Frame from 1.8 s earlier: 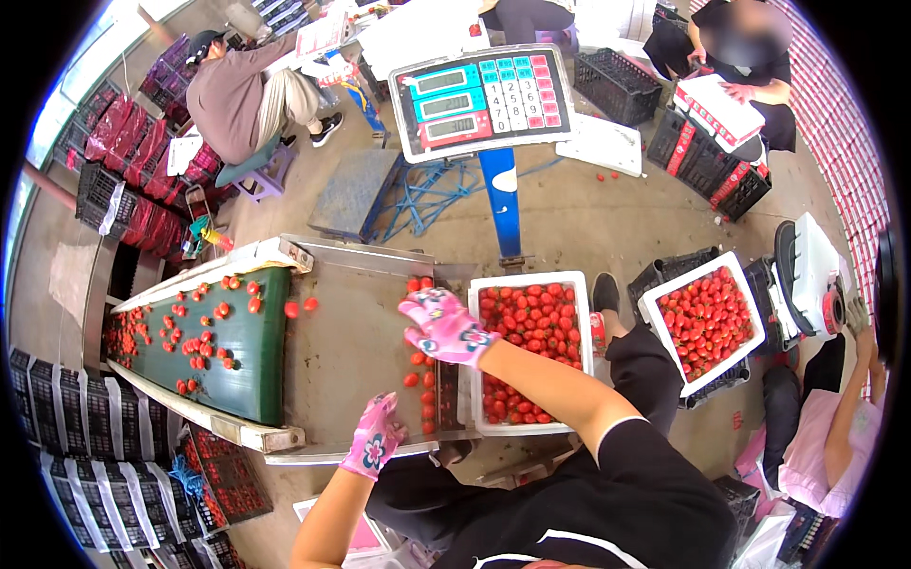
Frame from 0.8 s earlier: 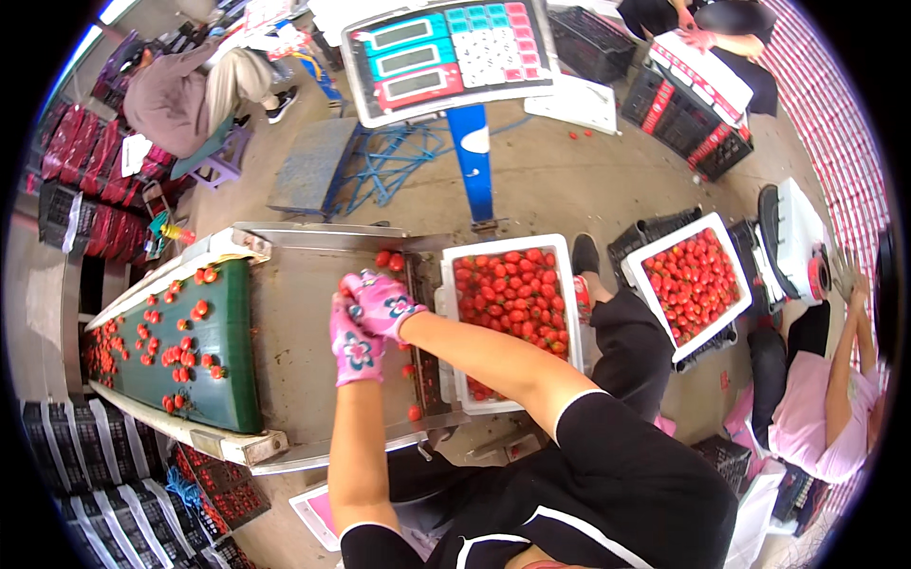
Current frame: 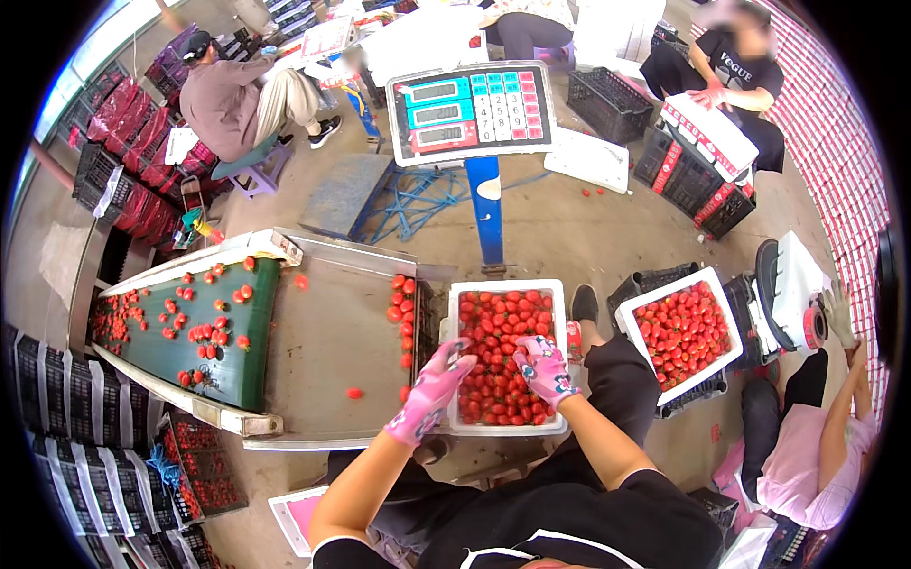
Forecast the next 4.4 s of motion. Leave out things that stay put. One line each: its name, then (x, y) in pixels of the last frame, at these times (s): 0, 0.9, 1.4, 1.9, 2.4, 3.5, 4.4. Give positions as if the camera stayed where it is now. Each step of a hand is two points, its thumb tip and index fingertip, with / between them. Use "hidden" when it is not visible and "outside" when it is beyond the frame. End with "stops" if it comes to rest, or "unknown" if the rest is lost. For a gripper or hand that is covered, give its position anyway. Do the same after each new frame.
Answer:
white foam box full of tomatoes: (507, 356) (507, 356) (507, 356) (507, 356) (507, 356) (504, 360) (672, 320)
left hand: (471, 361)/(466, 342) (522, 453)/(517, 446) (517, 460)/(513, 451) (512, 463)/(508, 453) (510, 458)/(506, 449) (491, 428)/(494, 422) (536, 369)/(535, 364)
right hand: (518, 356)/(520, 348) (534, 362)/(537, 339) (512, 371)/(509, 352) (520, 352)/(522, 339) (404, 380)/(398, 358) (542, 348)/(540, 343) (652, 329)/(650, 324)

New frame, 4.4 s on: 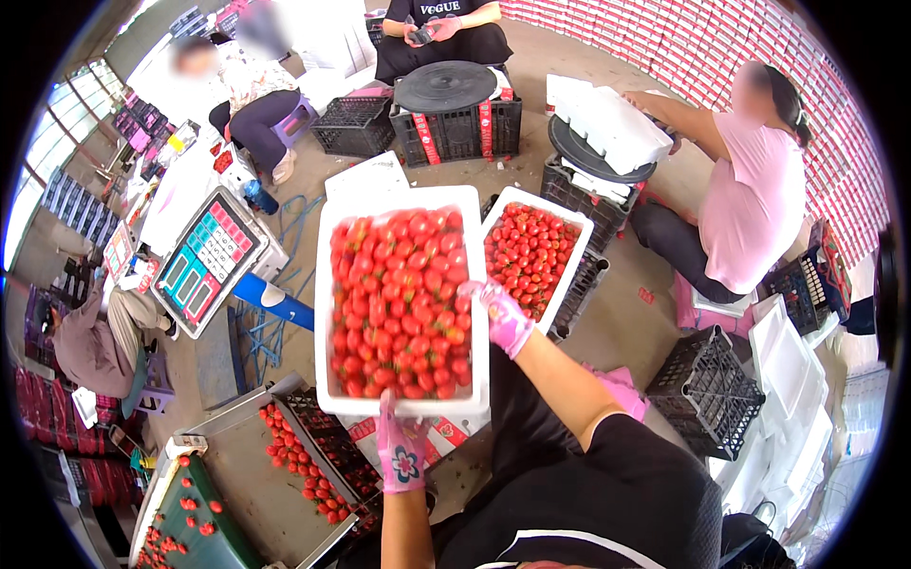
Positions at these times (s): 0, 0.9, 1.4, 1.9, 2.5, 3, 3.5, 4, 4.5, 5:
white foam box full of tomatoes: (401, 302) (425, 88) stops
white foam box with pink liner: hidden outside outside (202, 551) (392, 402) (380, 404) stops
metal chute gate flap: (313, 452) (313, 452) (313, 452) (313, 452) (313, 452) (313, 452) (341, 439) (346, 438) (333, 443) (332, 440)
left hand: (385, 403)/(390, 397) outside outside (326, 545)/(296, 532) (394, 510)/(372, 500) (380, 506)/(363, 505) (428, 479)/(420, 472) (435, 482)/(422, 470) (341, 501)/(329, 495) (418, 472)/(408, 466)
right hand: (463, 291)/(459, 288) (533, 235)/(531, 228) (412, 295)/(399, 286) (339, 457)/(315, 428) (451, 331)/(448, 322) (408, 368)/(407, 363) (405, 381)/(401, 367) stops

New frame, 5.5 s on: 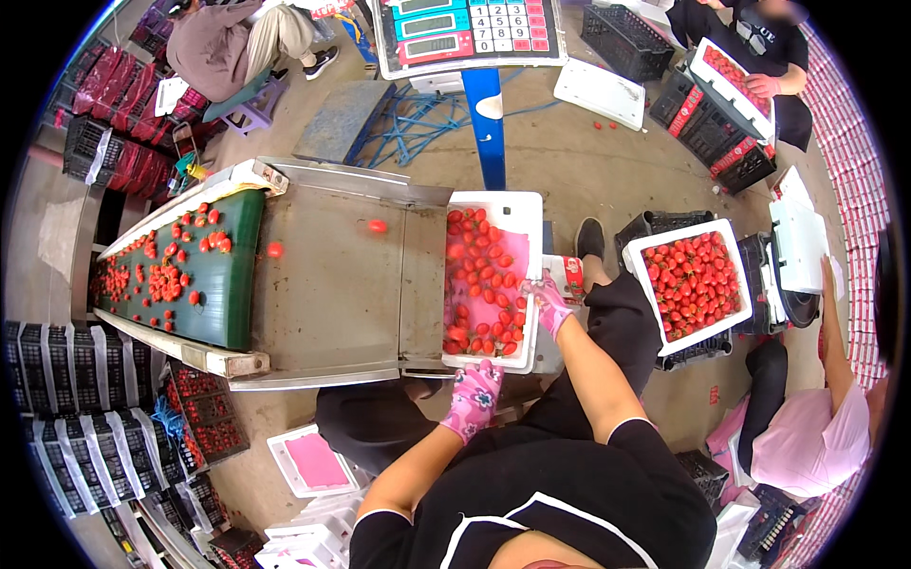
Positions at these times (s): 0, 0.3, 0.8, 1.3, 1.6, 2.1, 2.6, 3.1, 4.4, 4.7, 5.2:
white foam box with pink liner: (487, 282) (485, 281) (483, 290) (484, 288) (491, 287) (492, 287) (490, 288) (484, 287) (548, 252) (551, 252) (521, 272)
metal chute gate flap: (423, 284) (421, 282) (405, 282) stops
worn white box with red tape: (564, 276) (564, 276) (564, 276) (564, 276) (564, 276) (564, 276) (564, 276) (564, 276) (564, 276) (475, 286) (559, 255)
left hand: (491, 388)/(487, 371) (481, 391)/(476, 379) (416, 374)/(413, 363) (485, 460)/(499, 449) (527, 434)/(539, 422) (541, 432)/(552, 418) (543, 437)/(554, 419) (540, 436)/(551, 415) (507, 394)/(516, 394) (496, 343)/(501, 340) (507, 374)/(510, 368)
right hand: (522, 284)/(527, 272) (522, 282)/(527, 270) (530, 287)/(534, 277) (544, 291)/(557, 276) (540, 290)/(550, 282) (539, 289)/(551, 284) (530, 300)/(549, 290) (524, 295)/(540, 285) (604, 261)/(607, 246) (605, 265)/(610, 252) (575, 279)/(578, 271)

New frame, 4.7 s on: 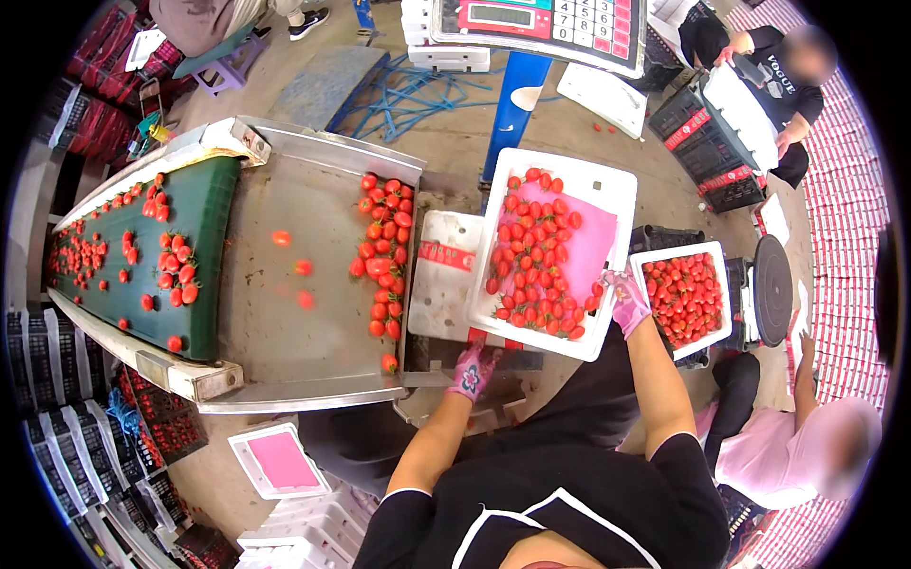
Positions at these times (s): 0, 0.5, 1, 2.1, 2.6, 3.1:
white foam box with pink liner: (551, 253) (518, 271) (480, 281) stops
worn white box with red tape: (470, 282) (568, 260) stops
left hand: (482, 340)/(486, 337) (497, 374)/(499, 367) (427, 399)/(398, 382) (471, 389)/(470, 370) (477, 387)/(473, 373) (472, 386)/(472, 378)
right hand: (605, 272)/(609, 260) (573, 283)/(576, 275) (529, 293)/(529, 292) (523, 297)/(522, 292) (525, 291)/(526, 280) (523, 290)/(524, 279)

